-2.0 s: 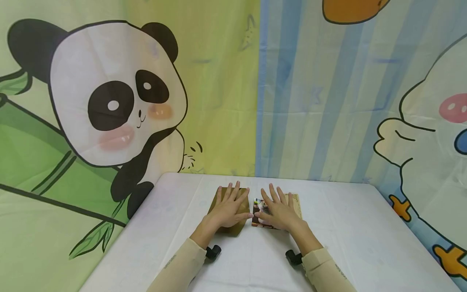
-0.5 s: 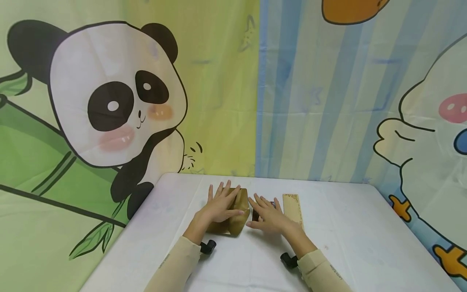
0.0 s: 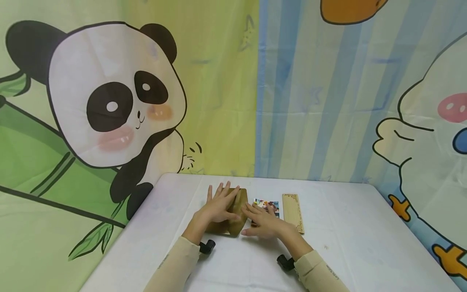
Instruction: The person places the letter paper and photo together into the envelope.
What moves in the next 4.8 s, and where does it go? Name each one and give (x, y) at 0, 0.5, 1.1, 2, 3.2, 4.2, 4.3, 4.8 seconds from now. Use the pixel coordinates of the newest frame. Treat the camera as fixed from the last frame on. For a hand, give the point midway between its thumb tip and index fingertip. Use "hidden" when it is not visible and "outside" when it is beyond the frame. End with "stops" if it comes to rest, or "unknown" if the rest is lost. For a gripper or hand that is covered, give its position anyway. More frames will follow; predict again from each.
left hand: (237, 203) (235, 203) (232, 210) (224, 220) stops

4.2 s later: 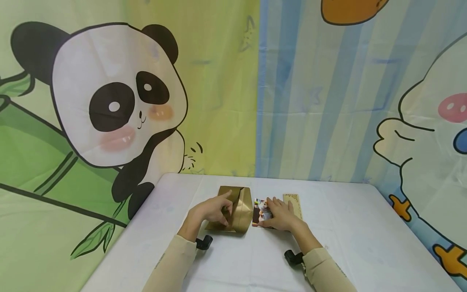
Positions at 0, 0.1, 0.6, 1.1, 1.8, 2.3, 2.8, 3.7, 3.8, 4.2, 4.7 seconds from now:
colorful hamster photo: (266, 213) (266, 213) (266, 213) (266, 212) (268, 204) (268, 196) (261, 195) (252, 207) stops
right hand: (262, 211) (263, 212) (264, 211) (264, 208) (269, 197) (269, 190) (264, 190) (254, 202) stops

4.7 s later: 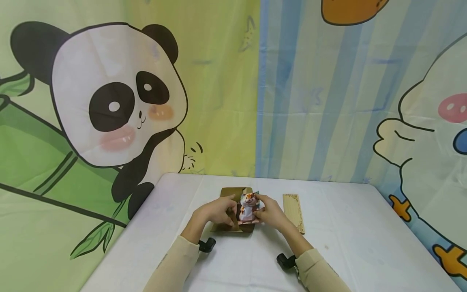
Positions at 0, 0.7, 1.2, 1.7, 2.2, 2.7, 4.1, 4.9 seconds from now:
right hand: (253, 205) (250, 209) (248, 211) (245, 215) (242, 216) (248, 210) (281, 205) (282, 203)

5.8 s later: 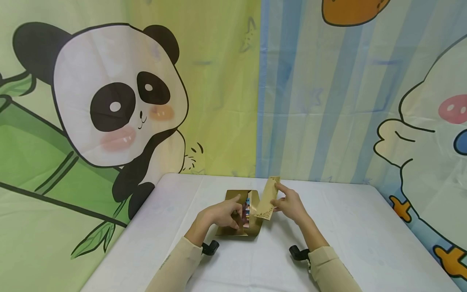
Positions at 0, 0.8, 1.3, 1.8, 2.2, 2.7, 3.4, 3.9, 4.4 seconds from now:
folded beige letter paper: (268, 199) (253, 205) (252, 208) (252, 211) (250, 213) (248, 213) (246, 214) stops
right hand: (272, 193) (257, 200) (255, 202) (254, 206) (252, 208) (247, 212) (245, 216) (244, 219) (240, 224)

